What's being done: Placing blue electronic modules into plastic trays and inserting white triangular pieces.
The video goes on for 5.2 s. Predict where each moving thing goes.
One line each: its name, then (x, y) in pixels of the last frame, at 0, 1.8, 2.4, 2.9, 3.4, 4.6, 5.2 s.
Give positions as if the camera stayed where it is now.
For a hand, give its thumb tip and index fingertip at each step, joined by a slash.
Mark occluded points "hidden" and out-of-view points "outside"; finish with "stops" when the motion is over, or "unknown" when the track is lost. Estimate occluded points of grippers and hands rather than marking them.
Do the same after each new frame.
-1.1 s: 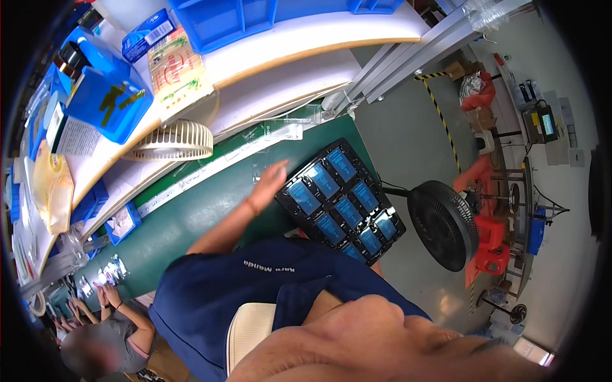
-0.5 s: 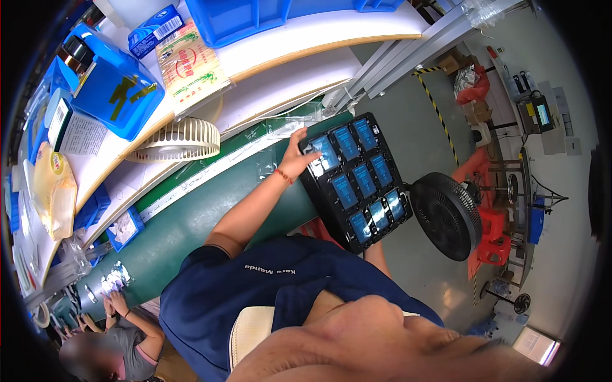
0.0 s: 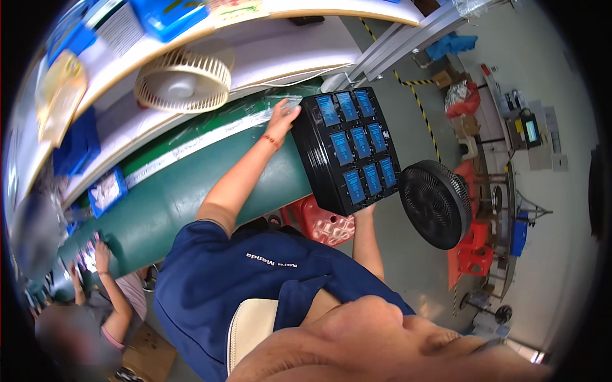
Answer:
clear plastic tray: hidden hidden hidden hidden (226, 199) (226, 199) (242, 203)
clear plastic tray: hidden hidden hidden hidden hidden (252, 129) (231, 162)
left hand: (298, 107)/(285, 100) (176, 234)/(156, 231) (192, 238)/(172, 226) (193, 229)/(178, 219) (190, 224)/(179, 212) (197, 184)/(192, 192) (260, 257)/(262, 253)
right hand: (376, 182)/(362, 172) (241, 242)/(238, 247) (190, 219)/(189, 217) (206, 219)/(203, 212) (249, 234)/(246, 225) (230, 94)/(253, 77) (253, 190)/(271, 163)

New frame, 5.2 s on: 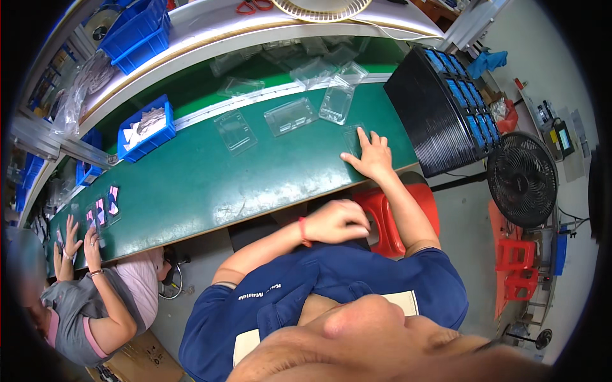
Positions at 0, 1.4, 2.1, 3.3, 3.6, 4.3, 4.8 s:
clear plastic tray: (356, 141) (324, 145) stops
clear plastic tray: (235, 131) (235, 131) (235, 131) (222, 162) (236, 171) (237, 183) (237, 183)
clear plastic tray: (290, 116) (289, 118) (284, 147) (279, 182) (279, 182) (279, 182) (283, 188)
clear plastic tray: hidden hidden hidden (241, 88) (242, 89) (221, 113) (176, 178)
left hand: (364, 233)/(365, 229) (288, 137)/(285, 134) (270, 163)/(273, 166) (181, 158)/(188, 162) (200, 155)/(202, 161) (233, 127)/(231, 127) (165, 185)/(168, 190)
right hand: (345, 159)/(365, 132) (317, 164)/(325, 153) (277, 159)/(285, 130) (254, 104)/(252, 80) (260, 93)/(256, 76) (248, 117)/(228, 89) (295, 214)/(262, 182)

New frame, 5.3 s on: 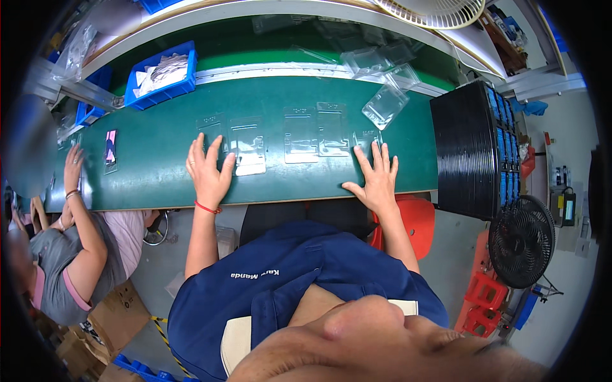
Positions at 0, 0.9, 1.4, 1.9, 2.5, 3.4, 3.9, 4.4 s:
clear plastic tray: (211, 137) (235, 131) stops
blue electronic module: hidden hidden hidden hidden hidden hidden (271, 156) (240, 130)
blue electronic module: hidden hidden hidden hidden hidden hidden (251, 162) (225, 164)
left hand: (231, 154)/(220, 137) (231, 138)/(223, 127) (231, 139)/(227, 130) (236, 142)/(229, 133) (235, 143)/(228, 134) (316, 174)/(316, 146) (266, 175)/(262, 151) (230, 171)/(226, 156)
right hand: (341, 183)/(357, 148) (512, 186)/(517, 182) (506, 185)/(513, 179) (498, 185)/(507, 177) (503, 144)/(511, 139) (410, 129)/(414, 107) (270, 146)/(266, 134) (244, 127)/(244, 110)

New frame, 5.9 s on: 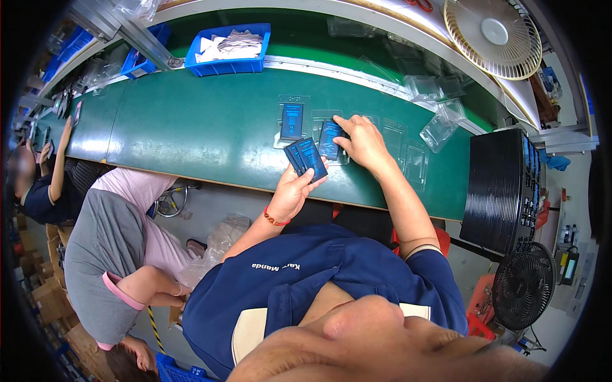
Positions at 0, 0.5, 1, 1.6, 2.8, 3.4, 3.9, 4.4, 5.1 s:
clear plastic tray: (329, 137) (329, 137) (318, 139) (312, 137) (313, 146) stops
clear plastic tray: (292, 121) (292, 121) (284, 112) (261, 125) stops
blue electronic module: (330, 138) (335, 148) hidden hidden (311, 141) stops
blue electronic module: (311, 159) (301, 159) (280, 116) (265, 123) (279, 140) (281, 142) (319, 148) (362, 145) (355, 137)
blue electronic module: (300, 159) (292, 159) (269, 114) (252, 125) (271, 139) (273, 143) (294, 147) (339, 160) (343, 157)
blue electronic module: (294, 159) (283, 159) (260, 114) (242, 129) (266, 140) (268, 143) (290, 147) (331, 156) (337, 151)
left hand: (313, 169)/(314, 152) (307, 171)/(306, 152) (283, 121)/(273, 109) (265, 129)/(254, 116) (286, 146)/(280, 132) (289, 148)/(278, 131) (314, 157)/(307, 142) (343, 168)/(345, 154) (346, 164)/(352, 154)
right hand: (336, 142)/(337, 119) (335, 142)/(340, 131) (318, 152)/(311, 145) (317, 122)/(328, 110) (313, 138)/(312, 119) (312, 147)/(320, 128) (327, 151)/(336, 122) (367, 150)/(374, 135) (362, 150)/(365, 148)

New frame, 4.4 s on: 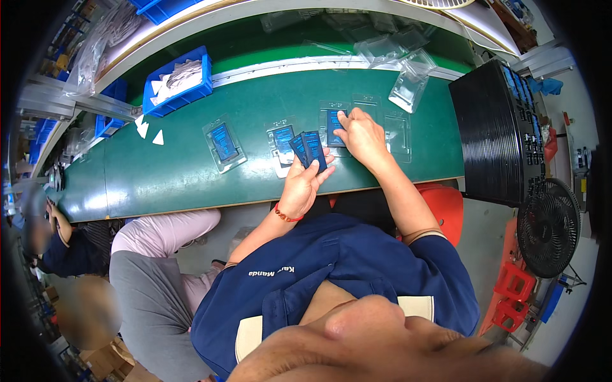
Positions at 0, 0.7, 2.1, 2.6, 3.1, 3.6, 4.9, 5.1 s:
blue electronic module: (314, 151) (318, 146) (360, 121) stops
blue electronic module: (301, 151) (305, 144) (374, 143) (401, 139) (384, 129) (384, 129) hidden hidden
clear plastic bag of white pieces: hidden hidden hidden hidden (152, 7) (152, 7) outside outside
left hand: (316, 159)/(316, 144) (318, 154)/(323, 142) (366, 160)/(342, 122) (388, 165)/(387, 158) (318, 140)/(290, 116) (155, 113)/(142, 109) (160, 117)/(152, 115) (160, 117)/(152, 115)
right hand: (338, 133)/(341, 115) (334, 134)/(336, 130) (373, 140)/(379, 121) (400, 144)/(406, 131) (373, 139)/(382, 108) (311, 107)/(303, 74) outside outside

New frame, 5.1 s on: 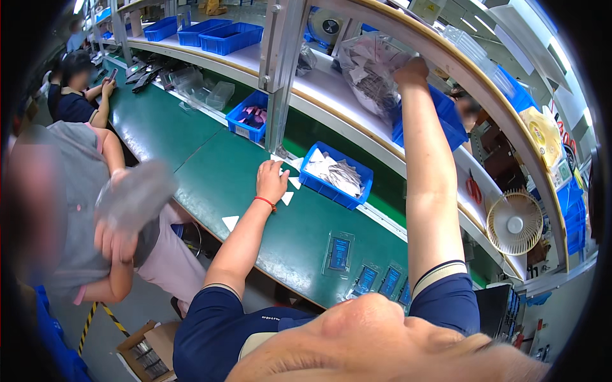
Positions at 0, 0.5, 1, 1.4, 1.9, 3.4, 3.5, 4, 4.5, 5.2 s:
clear plastic bag of white pieces: (371, 73) (370, 72) (366, 73) (366, 78) (364, 69) (348, 76) (348, 76) (348, 76) (348, 76) hidden
bunch of white triangular pieces: (290, 185) (290, 185) (290, 185) (290, 185) (290, 185) (278, 163) (276, 164) (271, 209) (272, 244) (278, 272)
left hand: (287, 172)/(282, 162) (286, 170)/(280, 160) (292, 164)/(286, 150) (341, 70)/(348, 59) (325, 13)/(323, 11) (257, 228)/(240, 207) (257, 227)/(241, 207) (264, 200)/(262, 181) (277, 258)/(273, 228) (269, 274)/(277, 267)
right hand: (398, 64)/(414, 57) (401, 66)/(414, 59) (400, 57)/(403, 60) (389, 48)/(398, 56) (396, 47)/(409, 47) (257, 176)/(275, 149) (262, 170)/(288, 151) (268, 217)/(280, 184) (267, 270)/(275, 222) (288, 277)/(286, 265)

